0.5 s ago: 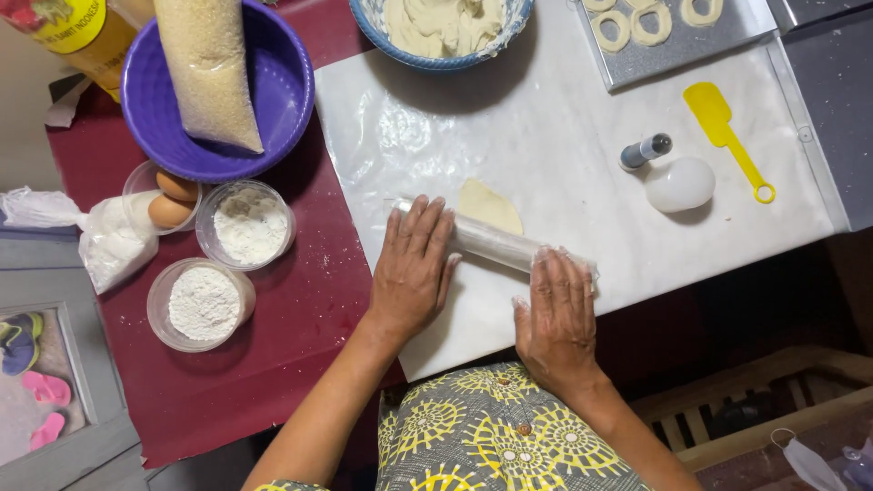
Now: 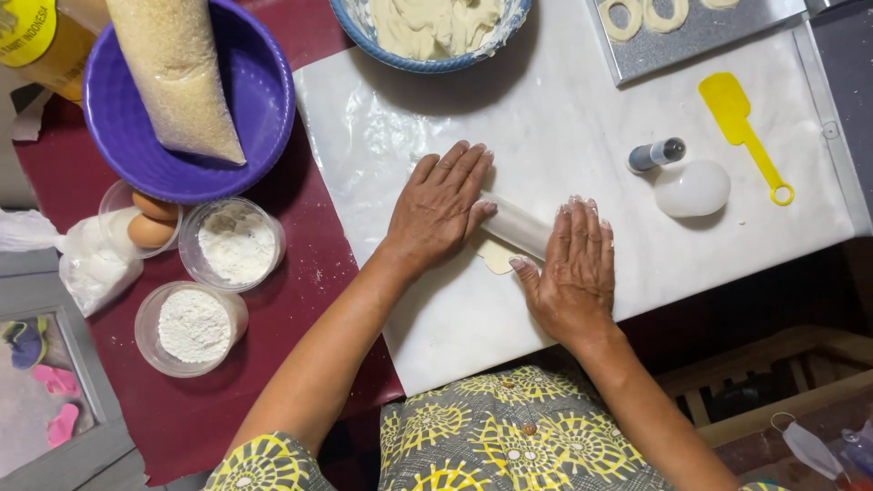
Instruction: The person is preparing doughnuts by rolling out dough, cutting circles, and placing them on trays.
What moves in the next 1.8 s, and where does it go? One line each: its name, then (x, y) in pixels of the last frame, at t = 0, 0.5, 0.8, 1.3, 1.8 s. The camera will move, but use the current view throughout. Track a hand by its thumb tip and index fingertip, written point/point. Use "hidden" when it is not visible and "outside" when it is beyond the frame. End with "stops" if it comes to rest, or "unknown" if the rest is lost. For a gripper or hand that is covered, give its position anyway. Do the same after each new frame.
translucent white rolling pin: (518, 229) (523, 209) (527, 199) (542, 197) (502, 256)
left hand: (494, 200)/(483, 151) (517, 156)/(497, 140) (527, 140)/(502, 140) (513, 202)/(510, 160) (455, 251)/(473, 218)
right hand: (515, 260)/(566, 208) (537, 223)/(575, 189) (549, 206)/(573, 197) (572, 219)/(588, 195) (528, 291)/(542, 255)

